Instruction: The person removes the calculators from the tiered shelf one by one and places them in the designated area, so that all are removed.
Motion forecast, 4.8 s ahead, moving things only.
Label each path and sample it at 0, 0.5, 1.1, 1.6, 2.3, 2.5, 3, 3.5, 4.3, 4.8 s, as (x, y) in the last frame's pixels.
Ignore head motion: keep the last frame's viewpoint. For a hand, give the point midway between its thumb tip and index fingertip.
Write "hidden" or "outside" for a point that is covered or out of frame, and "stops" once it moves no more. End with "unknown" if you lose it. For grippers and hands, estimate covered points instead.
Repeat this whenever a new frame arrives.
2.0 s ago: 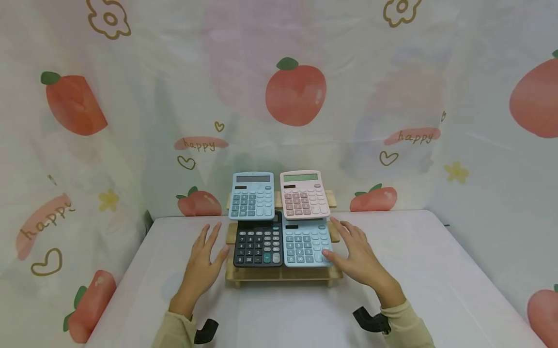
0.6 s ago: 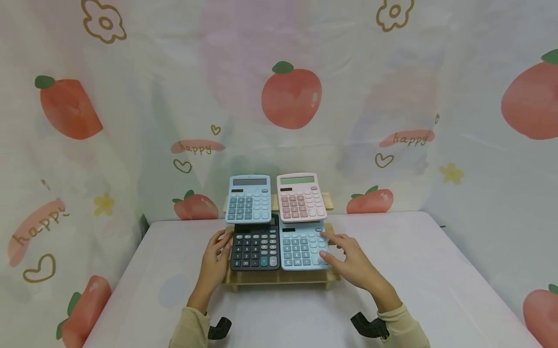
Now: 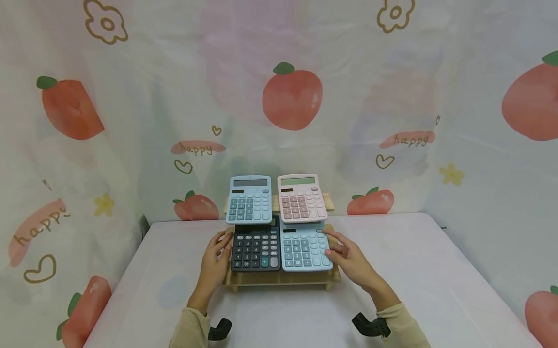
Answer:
light blue calculator: (305, 246) (306, 247) (316, 247) (331, 244) (352, 239) (357, 238) (363, 236) (365, 232) (358, 241) (357, 243)
right hand: (333, 239) (335, 241) (346, 242) (360, 240) (380, 235) (386, 234) (390, 230) (394, 228) (386, 240) (385, 241)

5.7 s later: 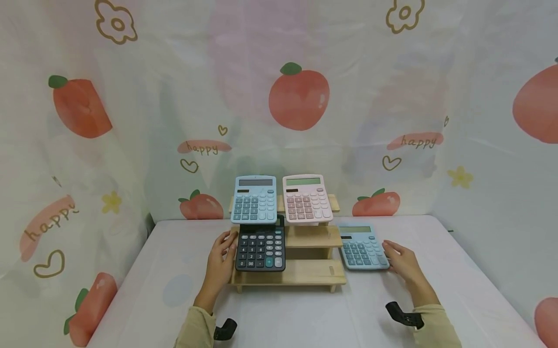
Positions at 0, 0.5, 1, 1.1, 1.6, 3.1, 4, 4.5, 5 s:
black calculator: (262, 246) (262, 246) (262, 246) (262, 246) (262, 246) (262, 246) (261, 246) (267, 249) (272, 249)
right hand: (394, 239) (397, 237) (394, 233) (392, 232) (373, 230) (307, 256) (292, 257) (299, 255) (304, 254)

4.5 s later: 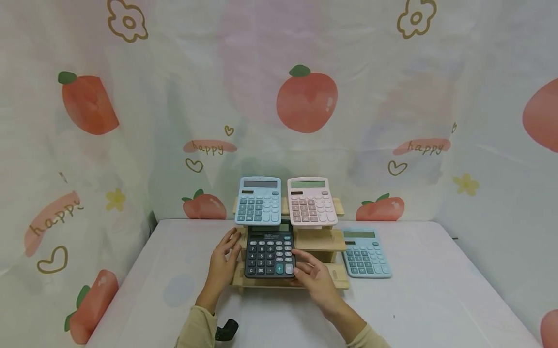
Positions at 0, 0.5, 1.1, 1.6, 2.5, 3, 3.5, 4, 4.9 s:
black calculator: (270, 251) (275, 251) (288, 250) (303, 249) (336, 248) (350, 247) (363, 244) (380, 236) (403, 240)
right hand: (302, 258) (308, 257) (321, 253) (336, 249) (374, 248) (389, 248) (403, 246) (417, 242) (440, 249)

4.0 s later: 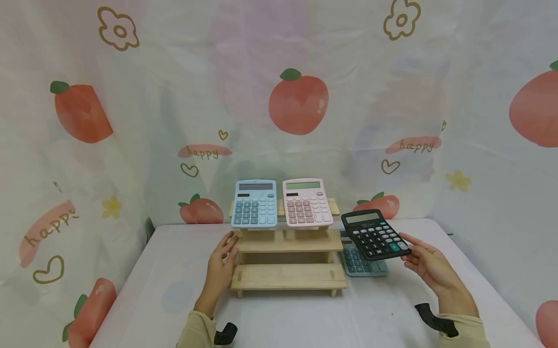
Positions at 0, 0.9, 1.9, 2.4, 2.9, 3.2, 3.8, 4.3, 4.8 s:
black calculator: (375, 234) (398, 238) (404, 248) stops
right hand: (412, 238) (435, 245) (437, 251) (442, 253) (440, 252) (439, 250) (427, 239) (410, 233) (393, 231)

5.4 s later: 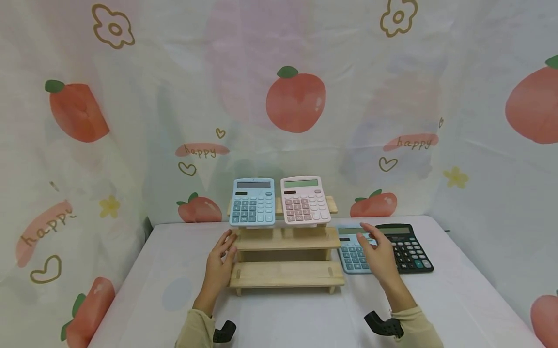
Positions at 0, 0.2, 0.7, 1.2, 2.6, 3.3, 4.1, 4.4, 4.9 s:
pink calculator: (305, 200) (305, 200) (305, 200) (305, 200) (306, 202) (309, 206) (324, 215) (330, 219) (344, 230)
right hand: (369, 227) (362, 225) (345, 217) (336, 209) (336, 210) (340, 214) (357, 223) (365, 229) (379, 241)

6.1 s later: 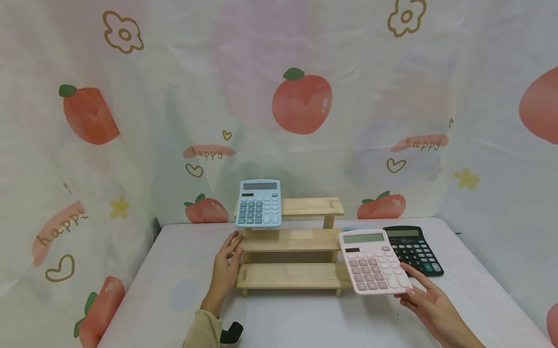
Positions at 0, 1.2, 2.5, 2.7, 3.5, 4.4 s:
pink calculator: (374, 261) (387, 283) (388, 294) (387, 294) stops
right hand: (411, 272) (424, 291) (420, 301) (423, 302) (431, 303) (427, 287)

